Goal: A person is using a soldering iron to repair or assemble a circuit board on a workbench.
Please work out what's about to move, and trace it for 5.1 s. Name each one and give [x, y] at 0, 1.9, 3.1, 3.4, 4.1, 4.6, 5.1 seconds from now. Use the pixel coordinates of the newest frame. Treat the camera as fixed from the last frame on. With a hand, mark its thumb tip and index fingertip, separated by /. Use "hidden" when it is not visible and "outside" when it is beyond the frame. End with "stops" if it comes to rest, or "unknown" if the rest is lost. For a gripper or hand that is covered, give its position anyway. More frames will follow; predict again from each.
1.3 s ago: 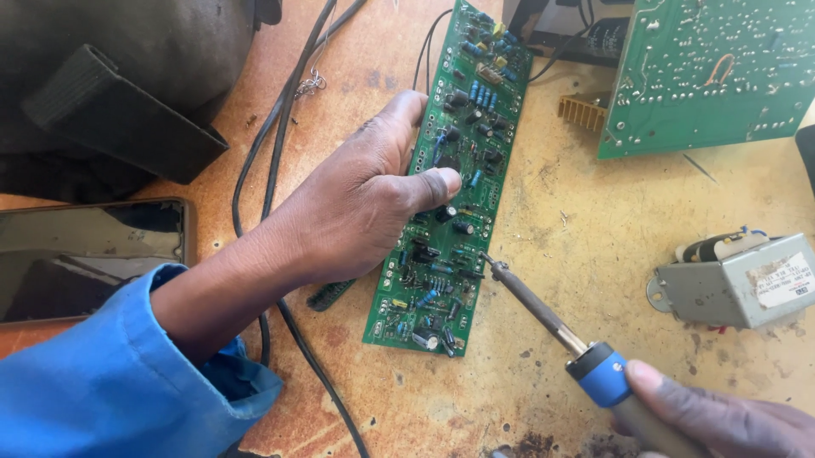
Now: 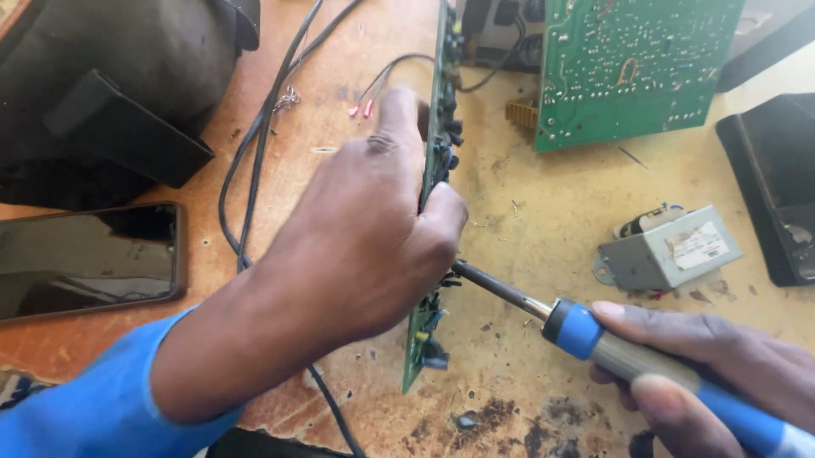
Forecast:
long green circuit board with components: [436, 184] [366, 187] [384, 164] [383, 160] [380, 157] stops
blue and grey soldering iron: [576, 329] hidden [554, 292] [546, 299] [528, 305] [547, 313] [553, 315]
left hand: [442, 189]/[429, 155] [338, 159]/[351, 134] [370, 152]/[369, 144] [368, 143]/[373, 135] [365, 137]/[371, 130] [359, 128]/[368, 113] [366, 133]/[375, 120]

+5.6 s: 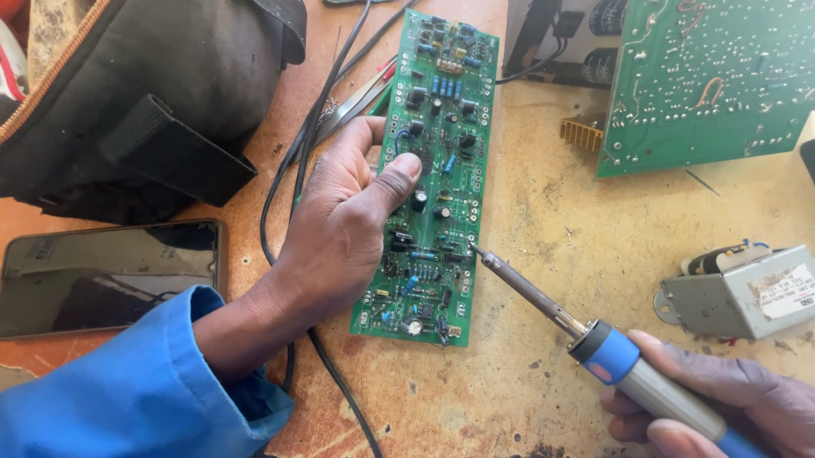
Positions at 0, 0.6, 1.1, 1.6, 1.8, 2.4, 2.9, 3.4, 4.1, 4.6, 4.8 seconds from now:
long green circuit board with components: [429, 179] [432, 181] [427, 181] [436, 178] [456, 190] [437, 184] [436, 179] [432, 178] [430, 179] [435, 178] [434, 168]
blue and grey soldering iron: [606, 354] [594, 362] [583, 370] [585, 353] [638, 383] [627, 361] [608, 341] [591, 340] [571, 354] [575, 348] [584, 350]
left hand: [417, 154]/[424, 141] [422, 158]/[429, 148] [417, 157]/[426, 144] [438, 181]/[440, 161] [470, 176]/[458, 151] [435, 175]/[433, 156] [431, 166]/[436, 152] [426, 166]/[432, 153] [416, 167]/[421, 153] [428, 164]/[433, 148] [430, 154]/[432, 141]
right hand: [602, 337]/[582, 248] [573, 379]/[552, 274] [615, 450]/[592, 379] [645, 455]/[622, 346] [642, 445]/[617, 340] [728, 436]/[665, 345] [668, 419]/[643, 333] [641, 420]/[624, 332] [601, 426]/[587, 357] [610, 430]/[582, 356] [632, 446]/[602, 357]

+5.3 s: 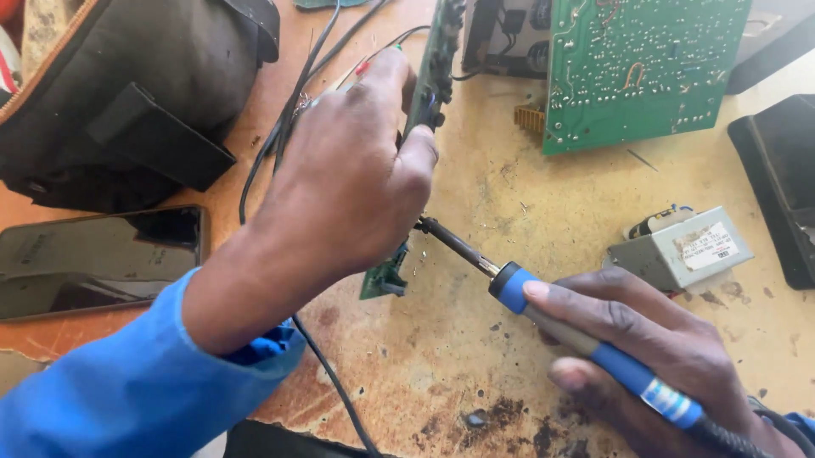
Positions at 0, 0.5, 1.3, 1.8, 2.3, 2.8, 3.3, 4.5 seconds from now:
long green circuit board with components: [420, 134] [394, 148] [405, 131] [405, 130] [404, 128] [397, 131] [391, 128] [387, 144]
blue and grey soldering iron: [517, 289] [537, 281] [578, 298] [570, 278] [589, 308] [577, 285] [554, 280] [528, 303]
left hand: [419, 129]/[412, 123] [398, 118]/[411, 102] [378, 107]/[381, 134] [380, 113]/[380, 133] [379, 110]/[375, 132] [376, 110]/[384, 127] [374, 103]/[400, 103] [368, 119]/[375, 135]
right hand: [564, 371]/[534, 284] [582, 357]/[558, 275] [631, 375]/[606, 283] [631, 340]/[596, 274] [650, 369]/[610, 296] [648, 334]/[606, 271] [610, 347]/[577, 277] [570, 375]/[524, 321]

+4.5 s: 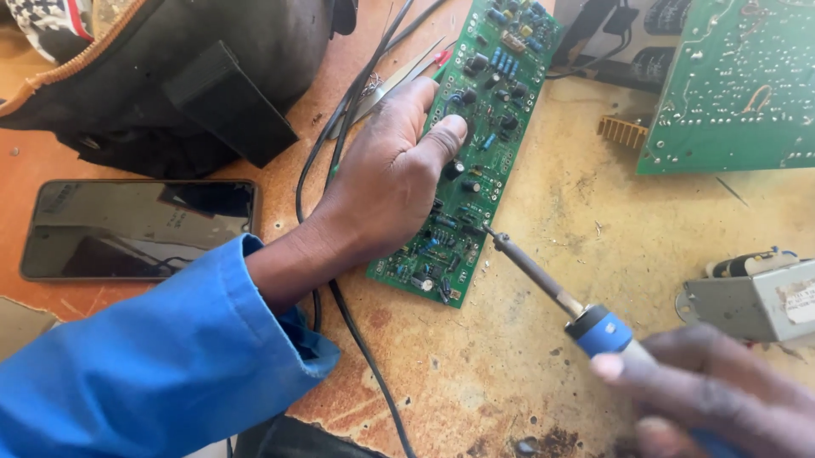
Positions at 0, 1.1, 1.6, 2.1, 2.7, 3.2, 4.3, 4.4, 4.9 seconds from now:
long green circuit board with components: [469, 145] [463, 154] [464, 155] [464, 157] [465, 156] [464, 160] [466, 163] [466, 163] [458, 158]
blue and grey soldering iron: [600, 335] [562, 361] [570, 366] [565, 357] [579, 343] [618, 337] [628, 338] [625, 339] [590, 331]
left hand: [455, 116]/[455, 134] [454, 125]/[448, 133] [453, 124]/[447, 134] [456, 127]/[445, 137] [457, 126]/[439, 142] [458, 123]/[457, 137] [455, 124]/[447, 144] [455, 125]/[445, 144] [451, 126]/[459, 132]
right hand: [642, 420]/[595, 354] [557, 423]/[544, 388] [575, 411]/[554, 391] [567, 434]/[549, 383] [599, 420]/[566, 382] [695, 399]/[629, 343] [723, 398]/[656, 334] [719, 401]/[651, 331] [631, 399]/[596, 341]

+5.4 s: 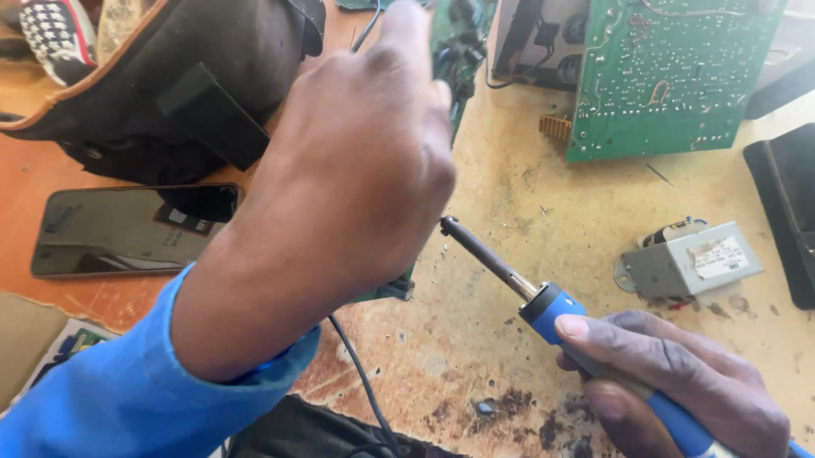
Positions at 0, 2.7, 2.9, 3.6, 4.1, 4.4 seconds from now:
long green circuit board with components: [446, 121] [409, 150] [412, 152] stops
blue and grey soldering iron: [555, 316] hidden [588, 332] [555, 337] [564, 314] [539, 312]
left hand: [417, 97]/[414, 91] [391, 122]/[402, 130] [397, 122]/[395, 139] [402, 126]/[396, 141] [403, 130]/[402, 142] [404, 126]/[406, 135]

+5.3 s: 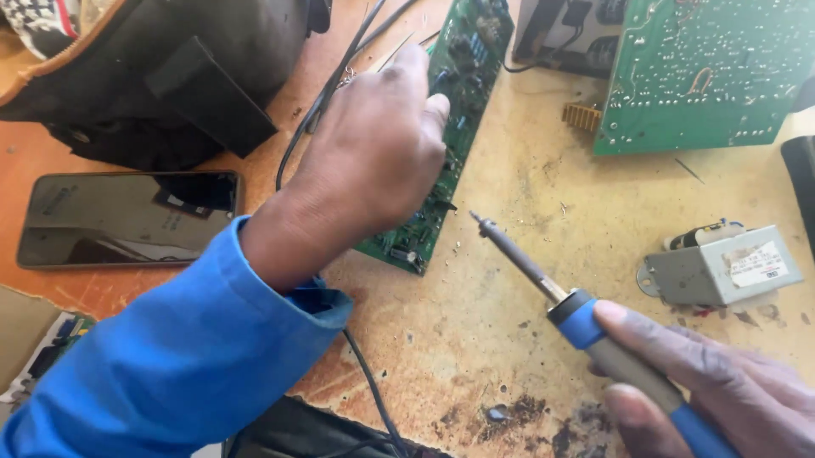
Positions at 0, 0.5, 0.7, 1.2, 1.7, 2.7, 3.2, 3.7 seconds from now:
long green circuit board with components: [448, 127] [435, 135] [437, 136] [437, 140] stops
blue and grey soldering iron: [579, 319] [570, 339] [567, 339] [571, 331] [586, 348] [595, 332] [594, 327] [587, 326]
left hand: [439, 98]/[425, 93] [424, 101]/[418, 120] [425, 101]/[427, 113] [427, 106]/[432, 115] [425, 104]/[411, 128] stops
right hand: [618, 379]/[612, 305] [606, 414]/[596, 316] [603, 421]/[591, 316] [614, 421]/[599, 319] [640, 416]/[614, 324] [675, 380]/[620, 307] [675, 368]/[614, 302] [662, 358]/[603, 308]

